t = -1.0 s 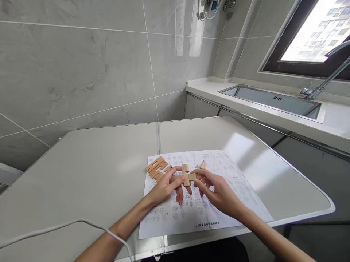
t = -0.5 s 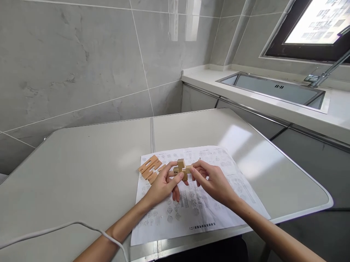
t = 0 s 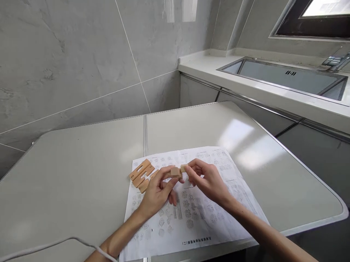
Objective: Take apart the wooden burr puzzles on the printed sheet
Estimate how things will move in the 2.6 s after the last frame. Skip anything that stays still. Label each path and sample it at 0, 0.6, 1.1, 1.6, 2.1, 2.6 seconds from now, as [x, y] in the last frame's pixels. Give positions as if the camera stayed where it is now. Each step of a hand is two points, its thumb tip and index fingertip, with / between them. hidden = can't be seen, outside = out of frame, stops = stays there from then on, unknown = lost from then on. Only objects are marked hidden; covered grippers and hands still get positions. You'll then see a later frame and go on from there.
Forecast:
notched wooden puzzle piece with black mark: [184, 169] [201, 156] [204, 171] [197, 172] stops
left hand: [177, 177]/[178, 171] [173, 175]/[171, 184] [177, 179]/[173, 185] [178, 179]/[176, 179] [178, 178]/[178, 170] [165, 181]/[167, 172]
right hand: [183, 166]/[187, 176] [205, 148]/[208, 159] [202, 156]/[212, 164] [197, 158]/[202, 168] [196, 158]/[198, 167] [191, 160]/[194, 165]

